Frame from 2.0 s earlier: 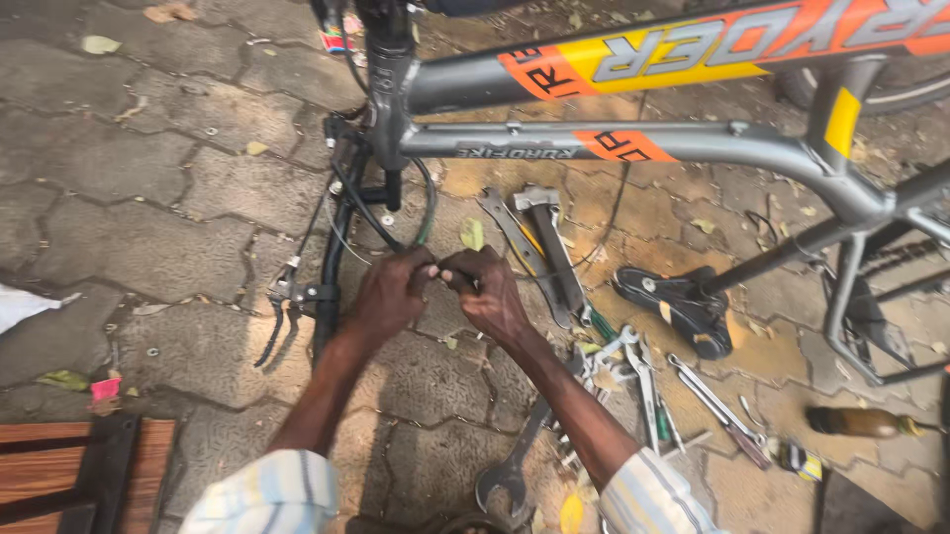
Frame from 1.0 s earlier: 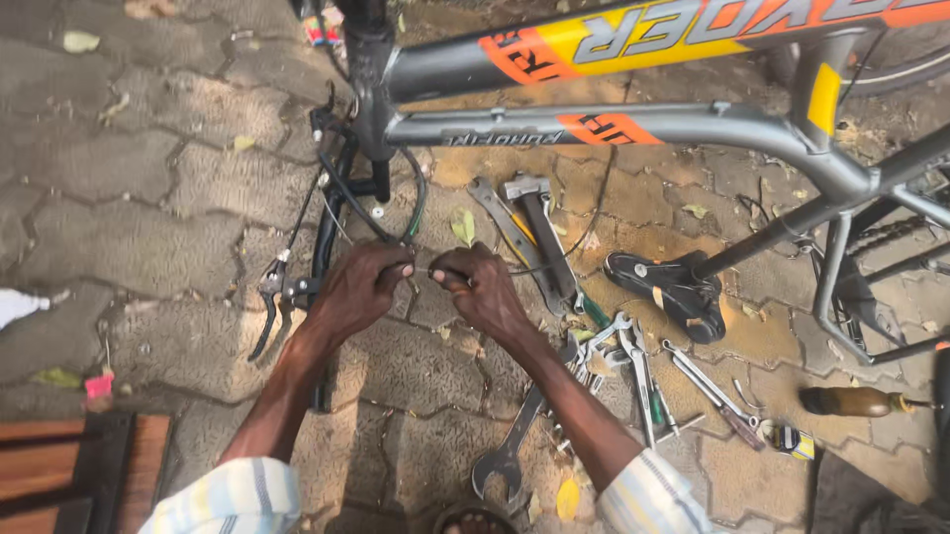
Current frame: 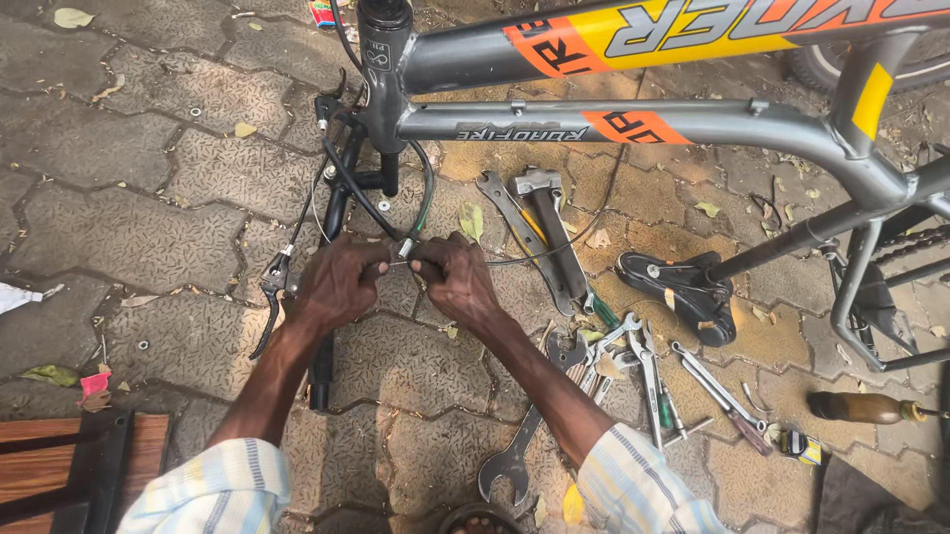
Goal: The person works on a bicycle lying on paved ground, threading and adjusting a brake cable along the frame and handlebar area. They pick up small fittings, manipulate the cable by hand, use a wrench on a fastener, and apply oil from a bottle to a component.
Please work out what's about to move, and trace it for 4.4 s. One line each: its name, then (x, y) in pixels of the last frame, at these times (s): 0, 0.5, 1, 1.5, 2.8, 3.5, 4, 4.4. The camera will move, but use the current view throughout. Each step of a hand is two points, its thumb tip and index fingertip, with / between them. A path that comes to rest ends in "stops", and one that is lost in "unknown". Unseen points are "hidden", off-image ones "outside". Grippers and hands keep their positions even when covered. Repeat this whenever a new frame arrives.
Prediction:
black brake cable with inner wire: (579, 237) (512, 270) (507, 254) (502, 250) (479, 277) (467, 268) (392, 258) (342, 314)
left hand: (381, 247)/(401, 250) (389, 257)/(400, 243) (388, 247)/(393, 224) (363, 245)/(375, 247) (356, 259)/(374, 251) (361, 248)/(379, 228) (348, 239)/(363, 240) (226, 280)/(274, 268)
right hand: (415, 255)/(407, 254) (400, 270)/(394, 260) (390, 259)/(381, 249) (385, 245)/(381, 245) (382, 279)/(378, 274) (379, 261)/(377, 256) (412, 279)/(411, 261) (410, 326)/(366, 300)

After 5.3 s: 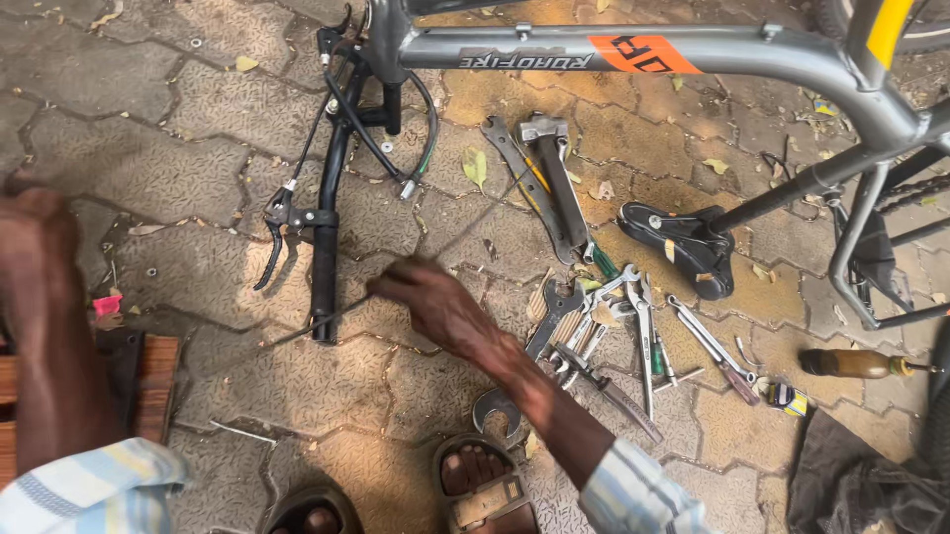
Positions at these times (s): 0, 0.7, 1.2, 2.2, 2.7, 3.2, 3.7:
black brake cable with inner wire: (349, 309) (150, 386) (219, 332) (204, 217) (390, 268) (238, 286) (268, 289)
left hand: (48, 134)/(55, 150) (474, 311)/(476, 302) (453, 284)/(455, 290) (387, 220)/(335, 266) (389, 259)/(358, 272) (385, 278)/(348, 298) (510, 321)/(481, 327)
right hand: (414, 287)/(374, 285) (459, 358)/(451, 346) (631, 257)/(623, 252) (893, 319)/(891, 327) (866, 329)/(868, 326) (840, 307)/(827, 303) (610, 390)/(604, 371)

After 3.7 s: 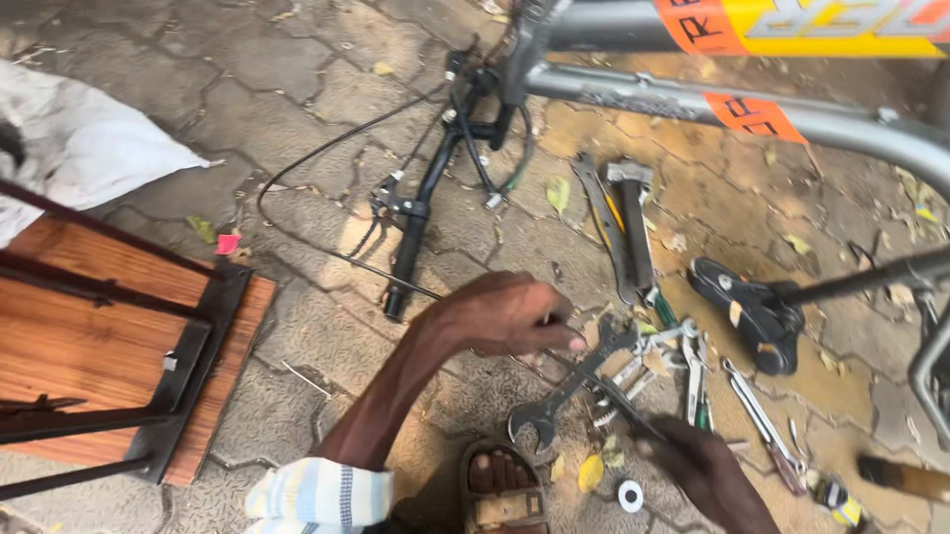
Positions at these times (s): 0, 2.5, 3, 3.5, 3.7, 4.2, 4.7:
black brake cable with inner wire: (356, 263) (435, 353) (379, 264) (268, 198) (196, 247) (138, 237) (178, 246)
left hand: (569, 341)/(538, 341) (778, 425)/(735, 416) (638, 340)/(642, 331) (452, 201)/(473, 179) (556, 229)/(580, 151) (488, 221)/(526, 186) (542, 119)/(556, 126)

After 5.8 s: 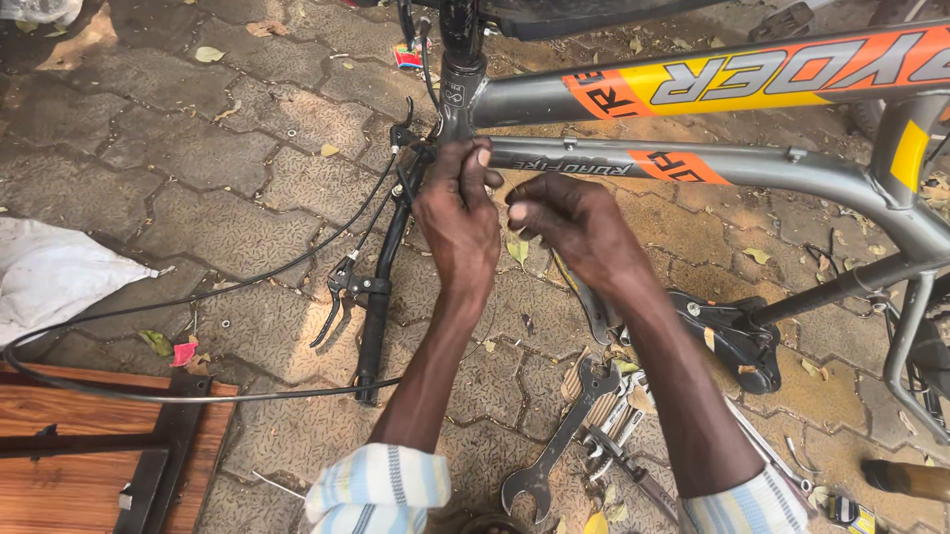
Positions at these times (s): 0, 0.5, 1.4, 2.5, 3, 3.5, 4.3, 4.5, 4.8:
black brake cable with inner wire: (52, 380) (70, 390) (244, 419) (258, 320) (241, 324) (294, 169) (348, 168) (359, 163) (367, 163)
left hand: (482, 159)/(493, 152) (510, 160)/(518, 166) (551, 147)/(556, 139) (464, 180)/(481, 169) (484, 166)/(507, 141) (715, 198)/(742, 183) (702, 140)/(703, 134) (715, 141)/(712, 138) (694, 145)/(690, 143)
right hand: (518, 217)/(514, 204) (552, 169)/(548, 160) (587, 149)/(589, 136) (854, 223)/(842, 212) (905, 196)/(891, 174) (837, 182)/(832, 179) (798, 182)/(831, 162) (794, 177)/(811, 157) (790, 177)/(805, 158)

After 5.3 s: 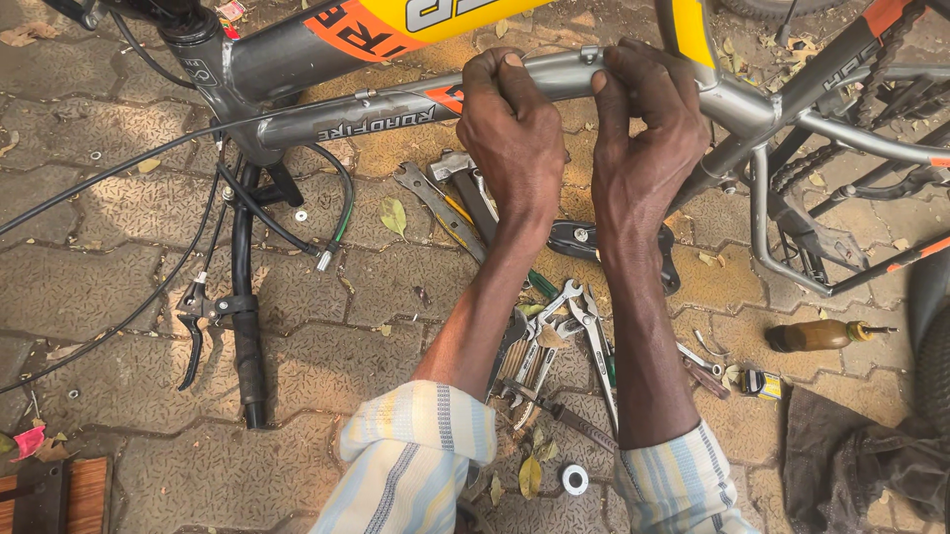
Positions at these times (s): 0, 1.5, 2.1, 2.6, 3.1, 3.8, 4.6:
black brake cable with inner wire: (111, 169) (71, 203) (159, 192) (323, 108) (339, 102) (417, 79) (407, 80)
left hand: (508, 57)/(511, 57) (271, 147)/(256, 112) (275, 156)/(291, 106) (312, 118)/(313, 106) (217, 178)/(217, 168) (396, 168)/(391, 115) (696, 198)/(690, 170)
right hand: (602, 75)/(612, 57) (920, 116)/(925, 95) (777, 67)/(775, 32) (942, 85)/(896, 88) outside outside (823, 86)/(791, 79)

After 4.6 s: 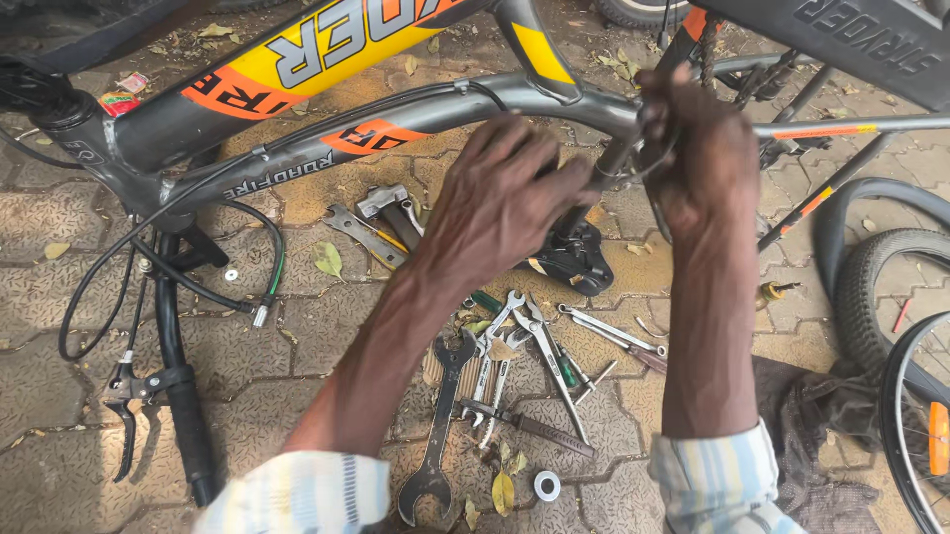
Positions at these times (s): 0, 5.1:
black brake cable with inner wire: (304, 131) (175, 219)
right hand: (672, 86)/(647, 84) (458, 398)/(449, 385)

